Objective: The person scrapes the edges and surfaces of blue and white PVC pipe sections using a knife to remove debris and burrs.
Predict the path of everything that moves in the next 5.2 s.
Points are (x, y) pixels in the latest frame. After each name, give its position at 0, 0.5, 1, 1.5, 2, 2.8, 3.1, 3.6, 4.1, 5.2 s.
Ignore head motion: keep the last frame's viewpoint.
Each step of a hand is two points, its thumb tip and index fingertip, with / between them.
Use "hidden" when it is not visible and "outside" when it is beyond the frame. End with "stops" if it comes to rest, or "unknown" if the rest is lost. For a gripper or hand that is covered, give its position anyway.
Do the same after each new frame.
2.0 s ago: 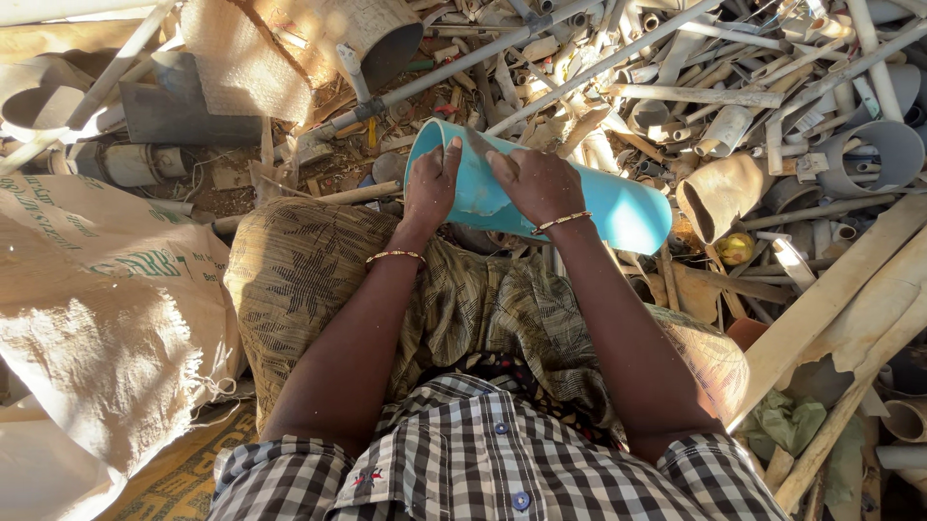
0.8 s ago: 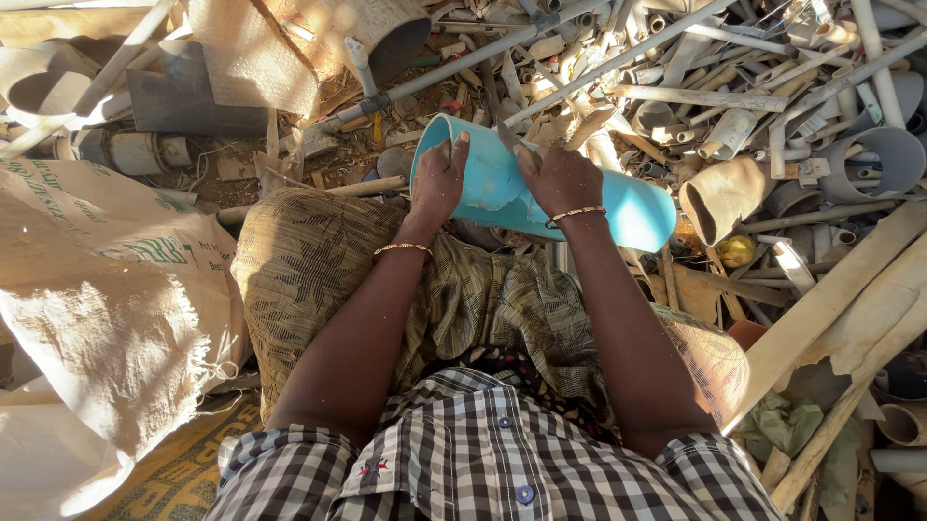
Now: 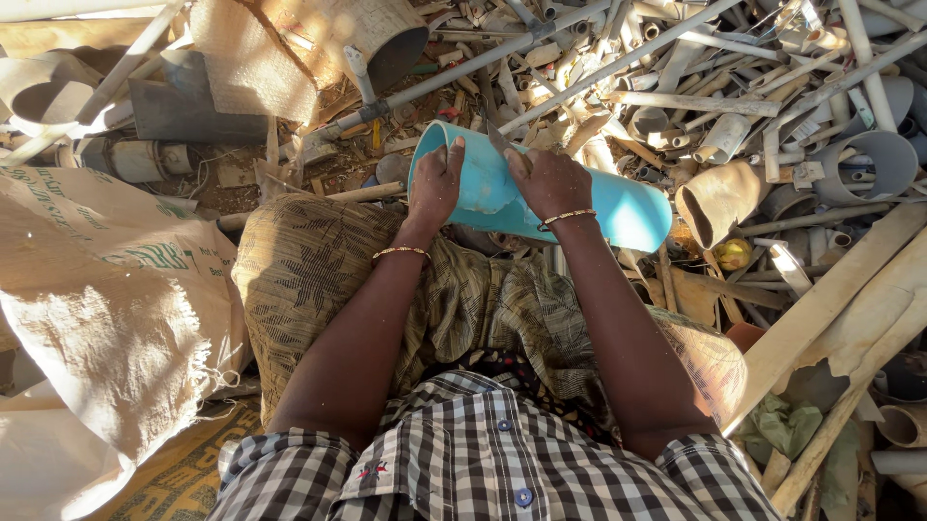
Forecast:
wide blue PVC pipe section: (540, 190) (539, 189) (539, 187) (538, 188) (537, 191) (540, 188) (546, 204) (563, 170) (528, 145) (508, 118)
knife with wrapped handle: (504, 148) (505, 148) (489, 166) (531, 161) (532, 160) (603, 186) (601, 198) (653, 190) (661, 219) hidden
left hand: (460, 143)/(444, 177) (460, 142)/(447, 176) (457, 138)/(441, 173) (453, 140)/(436, 176) (453, 142)/(437, 178) (452, 137)/(437, 170) (444, 132)/(457, 155) (467, 131)/(479, 138) (462, 129)/(432, 137) (452, 122)/(432, 123)
right hand: (503, 156)/(523, 177) (503, 162)/(525, 189) (496, 175)/(520, 195) (525, 165)/(543, 188) (523, 171)/(543, 192) (601, 192)/(610, 211) (599, 205)/(610, 217) (654, 194)/(644, 208) (654, 219)/(636, 227) (565, 214)/(556, 218)

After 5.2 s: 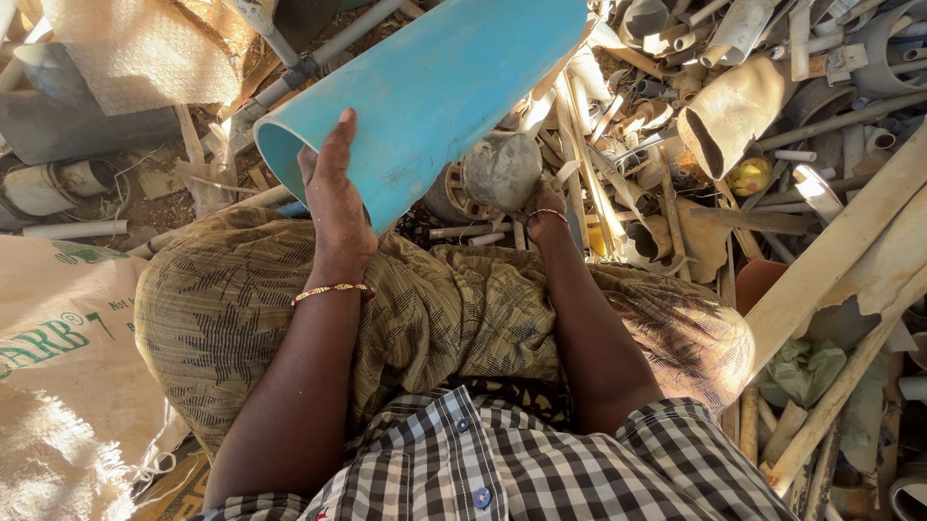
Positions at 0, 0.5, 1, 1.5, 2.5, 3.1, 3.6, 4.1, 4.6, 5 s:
wide blue PVC pipe section: (427, 98) (451, 123) (485, 149) (486, 146) (485, 156) stops
knife with wrapped handle: hidden hidden (646, 133) (438, 199) (438, 186) (433, 157) (462, 135) (431, 144) (422, 166) (447, 165)
left hand: (346, 126)/(333, 119) (357, 140)/(355, 133) (376, 149)/(380, 145) (388, 152)/(392, 146) (370, 142)/(396, 173) (378, 142)/(401, 177) (380, 146)/(396, 182) (386, 146)/(390, 187) (383, 143)/(386, 185) (379, 139)/(388, 181)
right hand: (542, 176)/(534, 179) (559, 171)/(560, 174) (620, 142)/(622, 136) (451, 215)/(458, 207) (431, 215)/(452, 196) (426, 176)/(457, 188) (454, 152)/(484, 164) (439, 142)/(475, 158) (430, 183)/(463, 188) (440, 186)/(475, 187)

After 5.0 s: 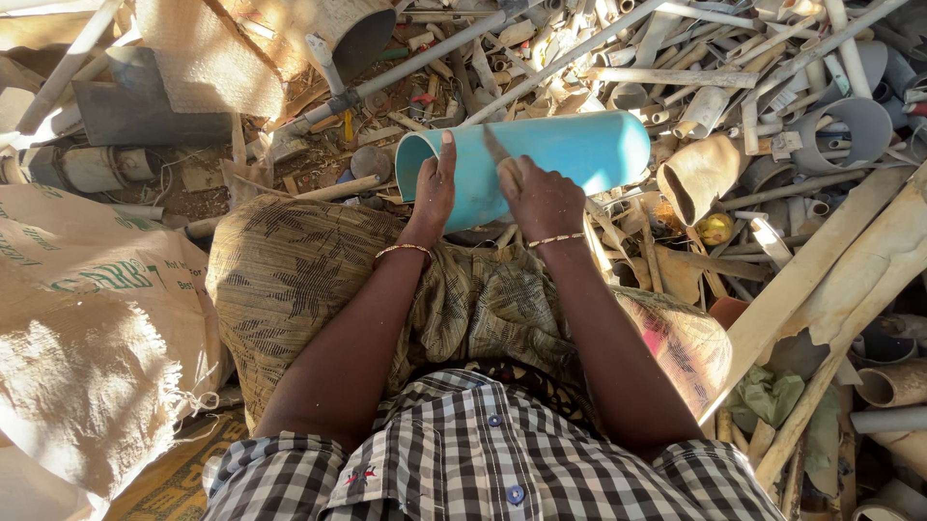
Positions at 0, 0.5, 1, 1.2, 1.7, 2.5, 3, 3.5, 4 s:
knife with wrapped handle: (503, 159) (477, 198) (506, 206) (515, 202) (492, 210) (543, 189) (542, 178) (640, 180) (504, 214)
left hand: (445, 140)/(441, 179) (437, 134)/(442, 170) (432, 133)/(444, 164) (428, 132)/(441, 159) (422, 130)/(442, 153) (427, 132)/(437, 157) (429, 131)/(434, 162) (430, 132)/(432, 167) (427, 124)/(431, 157)
right hand: (498, 174)/(521, 181) (486, 213)/(501, 207) (498, 226)/(513, 215) (505, 224)/(520, 212) (498, 229)/(513, 212) (551, 197)/(558, 198) (550, 186)/(559, 179) (621, 185)/(621, 192) (503, 231)/(513, 203)

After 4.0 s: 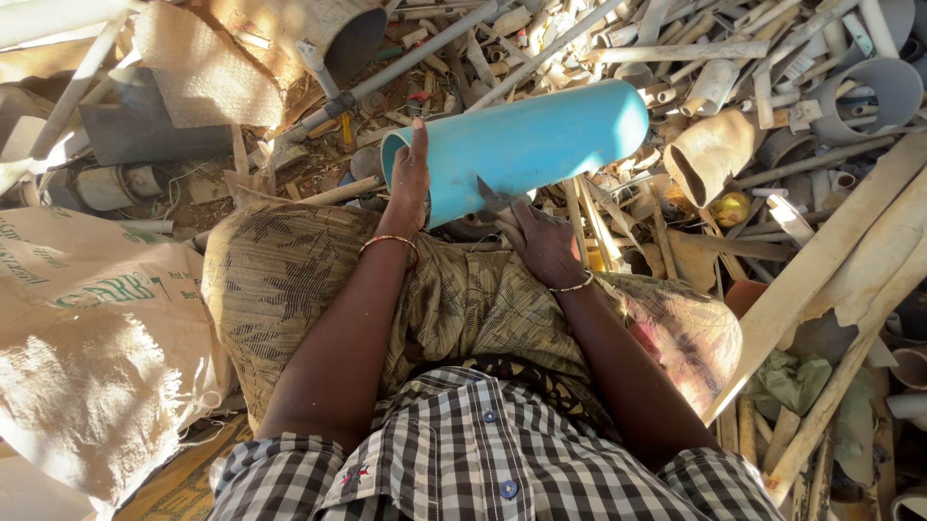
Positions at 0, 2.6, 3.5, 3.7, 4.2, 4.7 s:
knife with wrapped handle: (500, 208) hidden hidden hidden (788, 305) (755, 303)
right hand: (499, 226)/(508, 197) (454, 144)/(445, 128) (588, 153)/(592, 149) (639, 170)/(644, 173) (771, 324)/(787, 317) (749, 313)/(773, 291)

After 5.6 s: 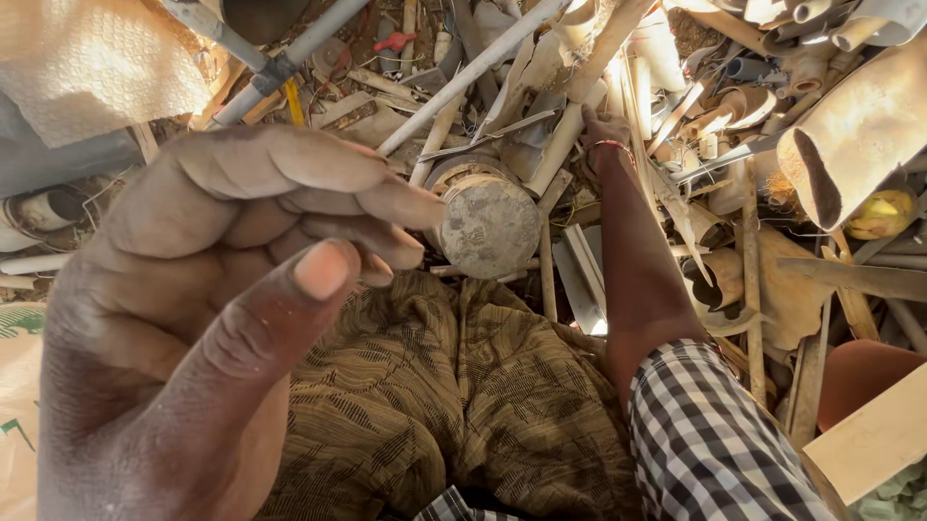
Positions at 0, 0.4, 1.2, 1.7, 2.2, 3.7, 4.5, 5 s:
knife with wrapped handle: hidden hidden hidden (504, 346) (611, 295) (561, 284) (567, 260) (612, 192)
short white PVC pipe section: (559, 145) (557, 142) (608, 224) (466, 313) (457, 268) (499, 227) (493, 239) (492, 234)
left hand: (339, 247)/(351, 176) (370, 312)/(396, 241) (406, 244)/(426, 217) (446, 243)/(477, 225) (452, 230)/(485, 237) (486, 310)/(446, 205) (495, 314)/(451, 213) (456, 291)/(448, 202)
right hand: (576, 113)/(581, 125) (571, 129)/(591, 130) (571, 237)/(600, 185) (469, 363)/(447, 316) (595, 265)/(616, 234) (548, 289)/(543, 260) (569, 271)/(578, 247) (580, 238)/(586, 221)

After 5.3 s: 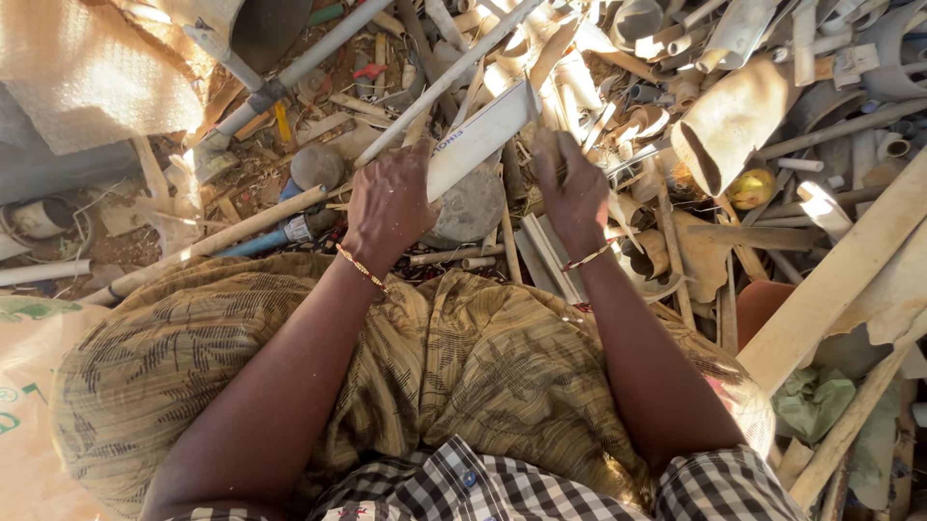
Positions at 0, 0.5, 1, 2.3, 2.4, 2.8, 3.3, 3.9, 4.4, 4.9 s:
knife with wrapped handle: (540, 127) (515, 155) (466, 179) (536, 160) (526, 165) (556, 132) (573, 131) (517, 151) (578, 126) (514, 151)
short white PVC pipe section: (458, 156) (455, 158) (458, 154) (448, 184) (441, 188) (436, 174) (396, 178) (387, 174) (386, 178) (385, 188)
left hand: (428, 197)/(421, 138) (423, 193)/(421, 144) (438, 205)/(417, 164) (445, 220)/(403, 174) (446, 227)/(405, 186) (437, 222)/(413, 173) (435, 203)/(429, 137) (415, 189)/(437, 143) (410, 190)/(428, 145) (416, 199)/(430, 150)
right hand: (525, 154)/(533, 150) (496, 175)/(507, 155) (477, 198)/(489, 172) (522, 186)/(529, 135) (511, 188)/(523, 129) (522, 160)/(525, 130) (528, 145)/(538, 147) (488, 177)/(499, 178) (554, 147)/(557, 150) (488, 177)/(491, 145)

